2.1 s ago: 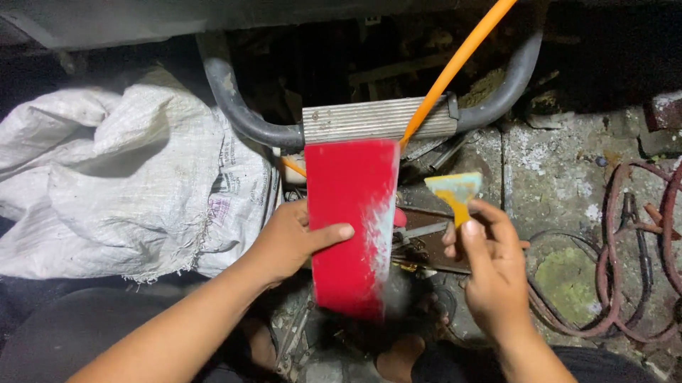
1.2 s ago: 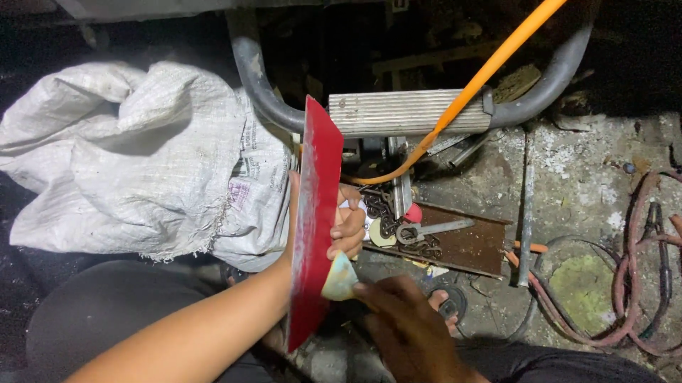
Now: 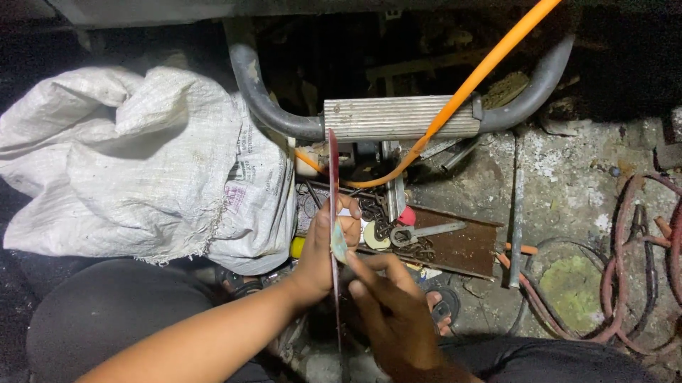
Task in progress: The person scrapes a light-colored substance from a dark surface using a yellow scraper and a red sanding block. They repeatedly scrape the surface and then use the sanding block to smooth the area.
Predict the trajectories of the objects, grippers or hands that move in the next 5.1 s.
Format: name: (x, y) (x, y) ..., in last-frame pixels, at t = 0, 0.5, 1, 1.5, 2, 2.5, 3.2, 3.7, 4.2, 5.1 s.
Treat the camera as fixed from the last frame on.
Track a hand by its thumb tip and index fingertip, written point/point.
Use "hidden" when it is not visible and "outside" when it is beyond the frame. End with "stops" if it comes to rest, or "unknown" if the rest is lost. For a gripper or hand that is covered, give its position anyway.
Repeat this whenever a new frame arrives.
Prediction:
red rectangular plastic spreader: (335, 229) (363, 210) (356, 197) (376, 235) (305, 144) (401, 218) (319, 155) (386, 240) (369, 213) (386, 255)
small yellow scraper: (345, 252) (467, 196) (411, 234) (464, 200) (392, 237) (424, 230) (402, 231) (425, 229) (442, 216) (439, 217)
left hand: (321, 215)/(356, 219) (362, 194)/(361, 181) (356, 205)/(365, 214) (380, 240)/(372, 258) (314, 180)/(319, 165) (357, 235)/(399, 202) (337, 182)/(332, 165) (393, 269)/(403, 215) (369, 235)/(357, 254) (380, 260)/(414, 240)
right hand: (358, 287)/(346, 258) (484, 220)/(478, 198) (422, 243)/(417, 231) (471, 216)/(479, 192) (403, 251)/(396, 228) (433, 243)/(422, 228) (412, 247)/(402, 232) (418, 234)/(405, 220) (451, 244)/(457, 214) (436, 226)/(433, 209)

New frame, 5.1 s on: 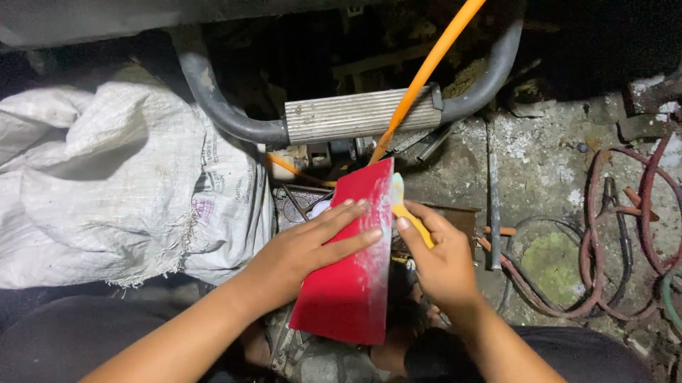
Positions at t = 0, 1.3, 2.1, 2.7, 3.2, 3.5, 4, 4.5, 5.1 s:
red rectangular plastic spreader: (350, 255) (297, 177) (361, 251) (339, 228) (381, 291) (328, 209) (320, 206) (337, 218) (358, 218)
small yellow scraper: (403, 211) (391, 269) (409, 221) (400, 242) (431, 192) (443, 192) (389, 225) (397, 209) (375, 223)
left hand: (345, 261)/(375, 237) (294, 202)/(316, 171) (351, 264)/(380, 247) (302, 225)/(353, 213) (370, 304)/(402, 299) (337, 233)/(335, 219) (325, 217)/(335, 216) (337, 227)/(345, 227) (337, 240)/(347, 202)
right hand: (400, 220)/(398, 203) (414, 284)/(401, 264) (425, 238)/(417, 221) (417, 254)/(401, 236) (444, 209)/(434, 191) (467, 202)/(441, 195) (401, 235)/(392, 234) (408, 237)/(405, 205) (382, 231)/(369, 219)

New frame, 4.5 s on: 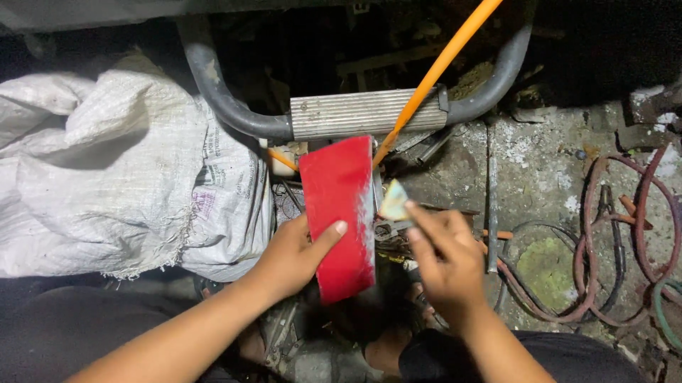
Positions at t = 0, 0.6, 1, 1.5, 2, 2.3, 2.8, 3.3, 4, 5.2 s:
red rectangular plastic spreader: (341, 216) (365, 216) (355, 212) (293, 160) (365, 230) (345, 218) (314, 186) (360, 221) (344, 212) (328, 192)
small yellow scraper: (402, 209) (379, 222) (436, 204) (365, 224) (383, 235) (431, 199) (371, 207) (378, 227) (382, 210) (373, 211)
left hand: (341, 225)/(349, 225) (342, 238)/(355, 199) (324, 237)/(346, 203) (300, 182)/(306, 192) (344, 246)/(362, 210) (332, 233)/(357, 204) (319, 206)/(327, 215) (345, 242)/(360, 199) (345, 220)/(347, 231) (330, 201)/(336, 206)
right hand: (412, 238)/(410, 205) (385, 230)/(372, 218) (452, 230)/(441, 205) (382, 251)/(372, 220) (389, 236)/(374, 227) (450, 227)/(440, 205) (385, 240)/(376, 210) (386, 230)/(370, 221) (392, 245)/(387, 214) (385, 241)/(374, 215)

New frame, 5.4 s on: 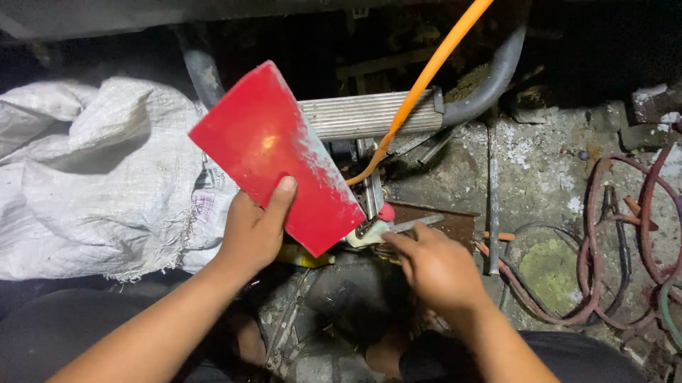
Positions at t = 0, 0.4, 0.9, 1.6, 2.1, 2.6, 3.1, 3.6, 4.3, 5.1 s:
red rectangular plastic spreader: (277, 157) (357, 202) (339, 228) (351, 191) (338, 211) (255, 135) (365, 205) (325, 190) (308, 173) (350, 196)
small yellow scraper: (376, 236) (375, 223) (394, 206) (360, 226) (409, 191) (370, 226) (389, 218) (361, 223) (360, 242) (403, 197)
left hand: (286, 181)/(292, 174) (337, 230)/(359, 198) (340, 231)/(335, 238) (327, 229)/(346, 191) (335, 218)/(338, 228) (275, 174)/(287, 185) (326, 231)/(354, 195) (333, 204)/(337, 210) (313, 189)/(317, 203) (334, 230)/(338, 211)
right hand: (400, 257)/(386, 235) (392, 235)/(378, 217) (405, 240)/(401, 209) (375, 237)/(363, 223) (419, 216)/(415, 189) (386, 236)/(374, 227) (403, 230)/(391, 214) (369, 246)/(364, 217) (371, 251)/(365, 241) (424, 214)/(411, 197)

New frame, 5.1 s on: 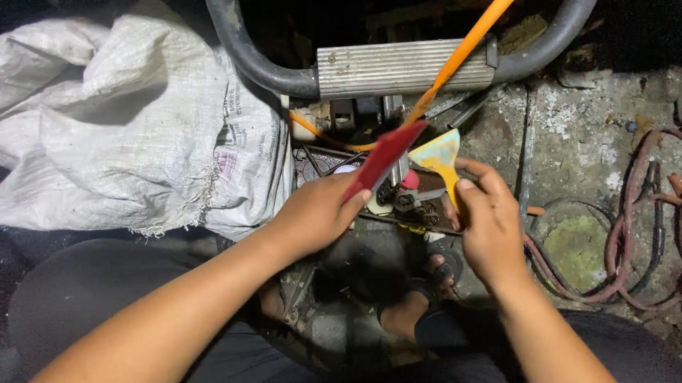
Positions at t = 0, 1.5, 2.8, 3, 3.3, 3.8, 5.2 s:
red rectangular plastic spreader: (384, 161) (362, 152) (375, 146) (350, 142) (347, 134) (365, 135) (380, 162)
small yellow scraper: (442, 164) (403, 167) (451, 141) (409, 159) (384, 190) (380, 196) (450, 149)
left hand: (366, 196)/(368, 176) (372, 175)/(368, 177) (364, 184)/(368, 162) (359, 158)/(360, 166) (353, 154)/(354, 165) (360, 166)/(363, 162) (360, 198)/(377, 165)
right hand: (466, 184)/(450, 165) (411, 199)/(403, 172) (464, 165)/(464, 137) (419, 190)/(415, 167) (391, 214)/(382, 187) (387, 216)/(381, 189) (462, 175)/(456, 146)

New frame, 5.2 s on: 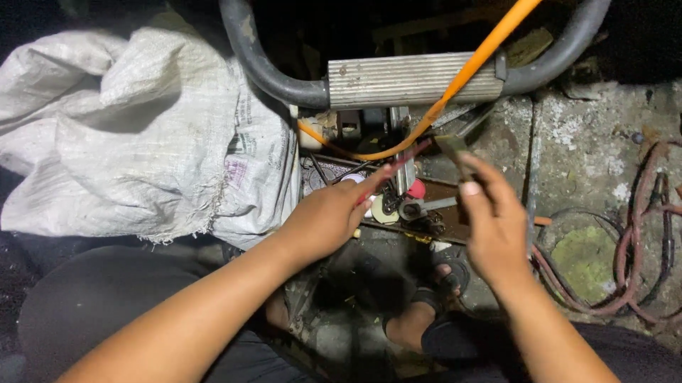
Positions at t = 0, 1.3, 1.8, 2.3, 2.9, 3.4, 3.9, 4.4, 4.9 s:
red rectangular plastic spreader: (389, 171) (372, 178) (330, 116) (292, 57) (255, 72) (245, 92) (263, 112) (229, 53) outside
small yellow scraper: (459, 159) (490, 106) outside outside outside outside outside outside outside
left hand: (369, 206)/(385, 174) (380, 175)/(380, 176) (327, 107)/(345, 118) (288, 50)/(309, 85) (251, 71)/(281, 75) (239, 90)/(263, 97) (262, 115)/(284, 121) (255, 85)/(273, 134) unknown
right hand: (472, 185)/(466, 156) (493, 136)/(497, 105) outside outside outside outside outside outside outside

